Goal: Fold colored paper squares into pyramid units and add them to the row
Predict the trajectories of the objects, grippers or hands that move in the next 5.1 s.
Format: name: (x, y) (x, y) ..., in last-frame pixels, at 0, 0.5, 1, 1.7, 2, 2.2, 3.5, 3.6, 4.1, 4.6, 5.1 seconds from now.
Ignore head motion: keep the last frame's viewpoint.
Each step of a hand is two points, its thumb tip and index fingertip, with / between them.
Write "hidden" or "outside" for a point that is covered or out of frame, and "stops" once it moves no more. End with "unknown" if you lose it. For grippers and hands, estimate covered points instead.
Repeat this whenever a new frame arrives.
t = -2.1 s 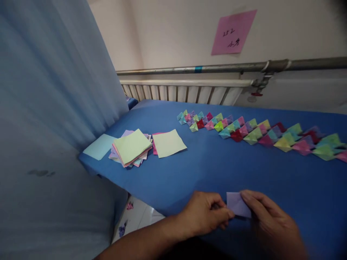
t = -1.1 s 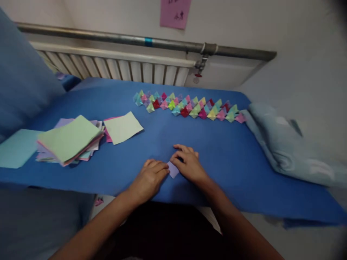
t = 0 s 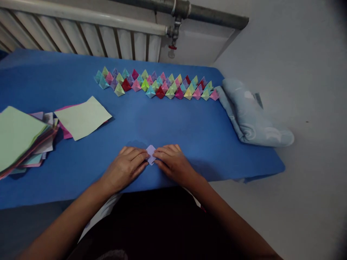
left hand: (147, 162)/(150, 156) (147, 159)/(151, 154) (146, 159)/(151, 157) (149, 159)/(151, 159) (147, 158)/(153, 156) (148, 159)/(155, 152) (151, 149)/(154, 145) (151, 149)/(153, 145) (151, 148)/(153, 141) (149, 148)/(150, 140) (145, 160)/(153, 154)
right hand: (155, 161)/(151, 156) (156, 160)/(151, 157) (159, 160)/(152, 157) (158, 161)/(151, 156) (157, 159)/(155, 154) (158, 159)/(155, 155) (158, 151)/(158, 154) stops

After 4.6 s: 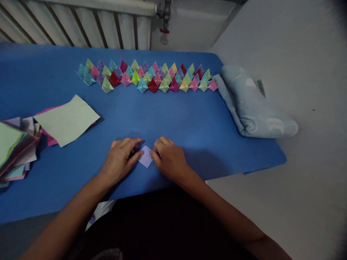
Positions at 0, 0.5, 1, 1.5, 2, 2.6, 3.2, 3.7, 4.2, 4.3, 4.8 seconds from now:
left hand: (142, 149)/(144, 140) (139, 163)/(148, 156) (137, 164)/(147, 156) (132, 169)/(142, 158) (146, 150)/(150, 147) (145, 151)/(138, 151) (147, 160)/(148, 153) (145, 156)/(146, 156) (141, 165)/(147, 163) stops
right hand: (152, 151)/(154, 152) (152, 149)/(155, 153) (156, 153)/(154, 149) (152, 168)/(149, 155) (152, 169)/(149, 157) (167, 159)/(165, 150) (151, 160)/(152, 166) (153, 156)/(148, 153) (157, 164)/(149, 161) (156, 164)/(148, 161) (158, 165)/(151, 159)

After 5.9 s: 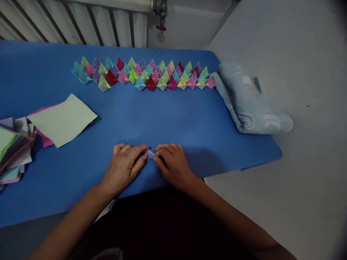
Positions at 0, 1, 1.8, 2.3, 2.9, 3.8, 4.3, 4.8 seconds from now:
left hand: (147, 156)/(149, 149) (148, 150)/(148, 144) (148, 152)/(150, 147) (143, 166)/(149, 158) (139, 169)/(143, 159) (146, 155)/(149, 153) (145, 152)/(148, 152) (145, 149)/(149, 147)
right hand: (154, 156)/(154, 158) (155, 154)/(155, 156) (150, 155)/(154, 155) (150, 155)/(155, 155) (156, 155)/(157, 155) (163, 150)/(161, 149) (149, 150)/(150, 148) (148, 149)/(147, 139)

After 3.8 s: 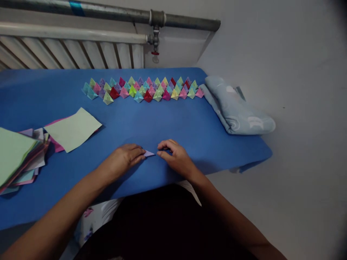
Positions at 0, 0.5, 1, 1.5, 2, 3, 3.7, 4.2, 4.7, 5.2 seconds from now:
folded lavender paper: (147, 153) (149, 151) (149, 149) (146, 147) (144, 151) (149, 159) (149, 159) (150, 163) stops
left hand: (145, 155)/(148, 155) (144, 152)/(147, 153) (144, 150)/(148, 149) (143, 149)/(144, 143) (141, 150)/(141, 145) (151, 162)/(145, 171) (141, 155)/(142, 155) (146, 165)/(151, 164) (147, 167)/(151, 165) (145, 163)/(147, 163)
right hand: (159, 151)/(158, 150) (148, 151)/(148, 149) (147, 150)/(146, 142) (149, 148)/(146, 142) (153, 154)/(142, 151) (150, 154)/(150, 158) (151, 157)/(151, 153) (153, 158)/(151, 163) (155, 167)/(151, 165) (155, 163)/(153, 164)

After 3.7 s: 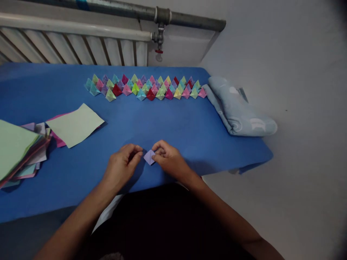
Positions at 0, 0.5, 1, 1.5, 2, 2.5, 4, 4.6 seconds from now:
left hand: (143, 153)/(143, 153) (148, 164)/(153, 163) (148, 165)/(152, 163) (146, 161)/(148, 161) (148, 158)/(146, 161) (150, 157)/(146, 161) (149, 159)/(148, 164) (148, 159)/(143, 161)
right hand: (153, 156)/(153, 152) (155, 156)/(153, 162) (156, 165)/(153, 163) (157, 162)/(154, 163) (155, 157)/(156, 161) (155, 156)/(157, 160) (155, 158)/(157, 162) (155, 158)/(159, 160)

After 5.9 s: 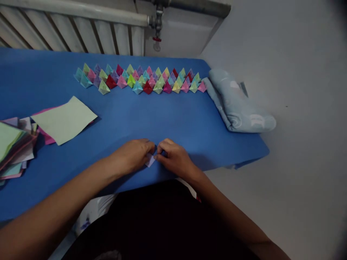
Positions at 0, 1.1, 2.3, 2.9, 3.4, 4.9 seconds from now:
left hand: (148, 155)/(152, 156) (148, 157)/(143, 156) (143, 158)/(147, 156) (143, 161)/(146, 158) (146, 156)/(146, 158) (141, 162)/(149, 155)
right hand: (158, 154)/(160, 156) (147, 159)/(150, 162) (152, 157)/(147, 155) (153, 159)/(151, 159) (152, 155)/(152, 158) (150, 151)/(155, 156)

